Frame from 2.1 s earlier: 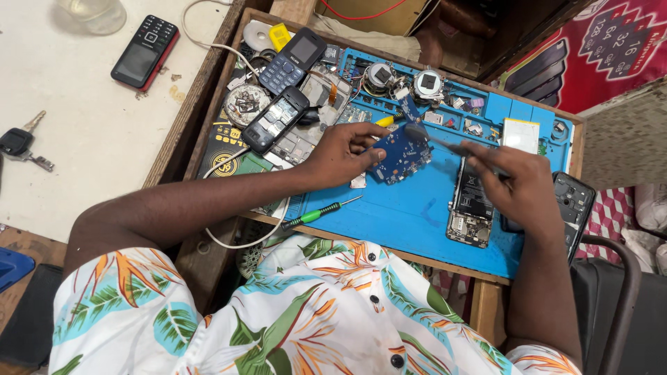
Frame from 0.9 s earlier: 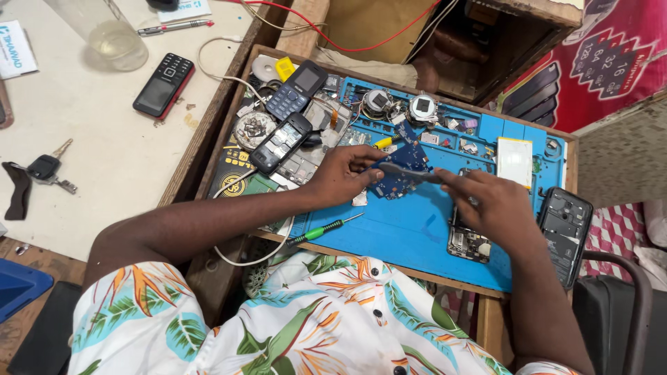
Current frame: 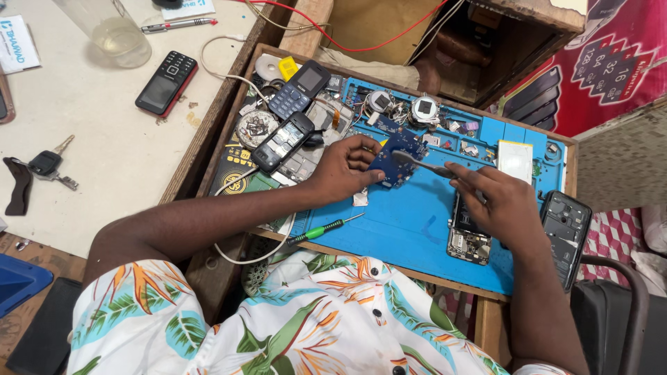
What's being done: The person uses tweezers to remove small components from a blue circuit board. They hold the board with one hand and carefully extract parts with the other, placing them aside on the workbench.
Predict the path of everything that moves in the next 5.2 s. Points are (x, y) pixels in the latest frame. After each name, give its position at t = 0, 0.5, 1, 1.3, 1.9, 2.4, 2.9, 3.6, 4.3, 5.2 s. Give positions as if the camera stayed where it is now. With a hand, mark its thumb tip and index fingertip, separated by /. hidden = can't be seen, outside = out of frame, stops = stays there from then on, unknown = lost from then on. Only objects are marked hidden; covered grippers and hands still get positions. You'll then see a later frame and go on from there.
blue circuit board: (398, 159) (382, 158) (384, 169) (385, 170) (384, 169) (385, 173) (383, 172) (384, 171) (380, 168) (385, 172)
grey toothbrush: (441, 171) (442, 168) (439, 176) (430, 181) (436, 179) (428, 183) (437, 179) (431, 181) (443, 176) (428, 185)
left hand: (379, 177)/(380, 154) (376, 186)/(375, 160) (380, 193)/(382, 155) (380, 193)/(382, 158) (382, 189)/(383, 158) (380, 193)/(380, 169) (381, 190)/(376, 158) (380, 191)/(378, 168) stops
right hand: (457, 186)/(449, 163) (456, 185)/(446, 167) (451, 187)/(448, 175) (447, 191)/(440, 176) (449, 188)/(443, 172) (444, 192)/(437, 178) (452, 187)/(447, 172) (449, 188)/(445, 174) (456, 184)/(453, 170) (445, 192)/(441, 177)

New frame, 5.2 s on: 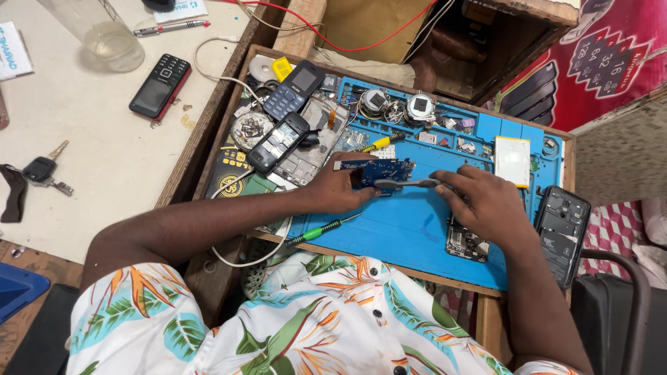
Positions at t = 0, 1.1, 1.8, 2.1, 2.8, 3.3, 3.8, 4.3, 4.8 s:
blue circuit board: (384, 171) (384, 170) (385, 175) (382, 172) (381, 176) (382, 177) (383, 188) (377, 193) (374, 194)
grey toothbrush: (426, 183) (430, 181) (441, 179) (453, 173) (448, 178) (440, 182) (439, 196) (433, 207) (429, 215)
left hand: (377, 193)/(375, 166) (376, 194)/(373, 164) (378, 196)/(376, 175) (379, 193)/(377, 162) (378, 194)/(376, 167) (378, 195)/(376, 170) (379, 199)/(387, 185) (375, 205)/(389, 199) (374, 206)/(387, 202)
right hand: (444, 190)/(440, 176) (447, 187)/(445, 174) (456, 188)/(455, 175) (465, 181)/(465, 168) (463, 184)/(464, 172) (457, 187)/(454, 176) (457, 201)/(452, 188) (449, 208)/(443, 195) (446, 217)/(438, 203)

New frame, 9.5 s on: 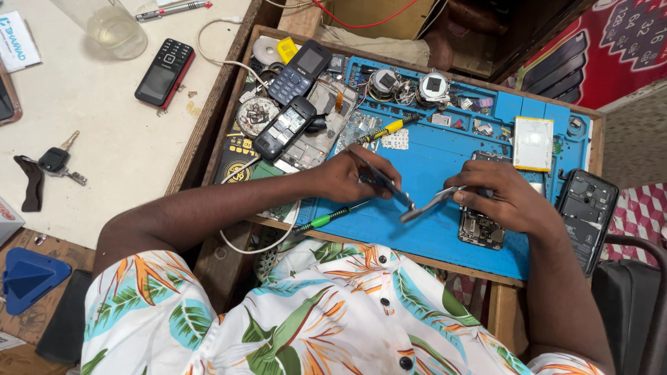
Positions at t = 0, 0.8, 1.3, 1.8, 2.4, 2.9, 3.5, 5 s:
blue circuit board: (384, 180) (390, 178) (390, 172) (385, 160) (390, 170) (392, 169) (389, 165) (396, 170)
grey toothbrush: (441, 196) (443, 186) (446, 185) (441, 171) (435, 175) (434, 173) (428, 179) (441, 173)
left hand: (383, 196)/(395, 189) (385, 198)/(396, 182) (384, 193)/(391, 184) (381, 184)/(391, 171) (398, 167)/(405, 175) (393, 166)/(405, 175) (388, 161)/(400, 171) (394, 160)/(407, 173)
right hand: (455, 198)/(447, 188) (458, 189)/(450, 178) (457, 191)/(449, 180) (452, 180)/(441, 164) (438, 188)/(429, 165) (439, 189)/(430, 165) (433, 196)/(425, 170) (443, 183)/(436, 157)

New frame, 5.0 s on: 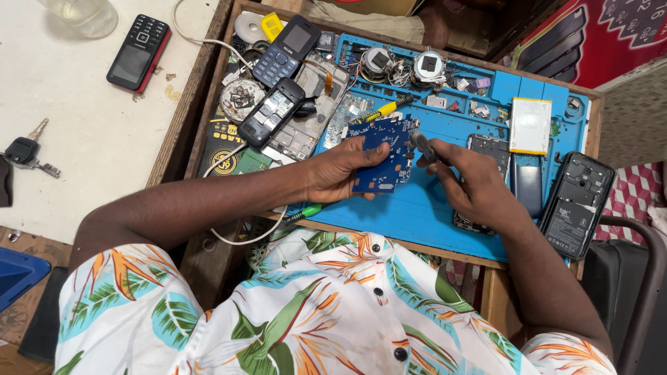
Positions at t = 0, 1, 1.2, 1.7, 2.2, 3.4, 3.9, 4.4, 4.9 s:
blue circuit board: (386, 154) (383, 151) (382, 151) (382, 149) (380, 149) (380, 146) (382, 145) stops
left hand: (383, 144)/(397, 157) (384, 146)/(397, 155) (385, 146)/(396, 154) (385, 143)/(395, 154) (385, 144)/(397, 154) (384, 139)/(397, 148) (386, 138)/(396, 150) (386, 134)/(397, 145) (385, 132)/(396, 142)
right hand: (433, 167)/(426, 140) (454, 172)/(438, 137) (456, 173)/(439, 134) (455, 172)/(437, 139) (457, 168)/(438, 135) (453, 167)/(438, 136) (445, 167)/(437, 141) (443, 168)/(435, 140) (440, 170)/(426, 141)

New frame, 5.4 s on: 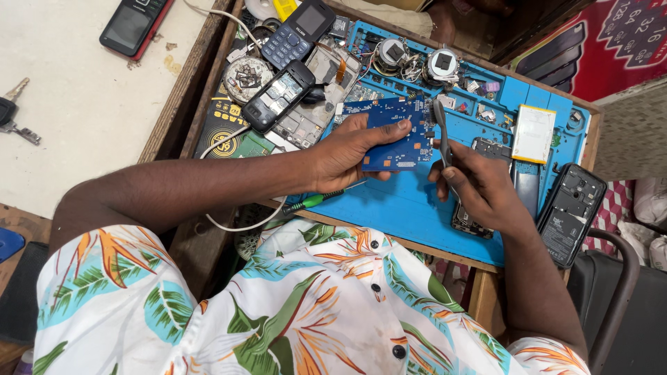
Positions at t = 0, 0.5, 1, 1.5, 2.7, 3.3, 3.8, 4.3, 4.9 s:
left hand: (403, 124)/(410, 134) (404, 124)/(414, 135) (407, 131)/(415, 142) (409, 136)/(415, 150) (407, 134)/(413, 145) (405, 133)/(410, 143) (401, 131)/(405, 140) stops
right hand: (447, 169)/(437, 141) (446, 169)/(438, 140) (444, 168)/(440, 137) (450, 166)/(450, 136) stops

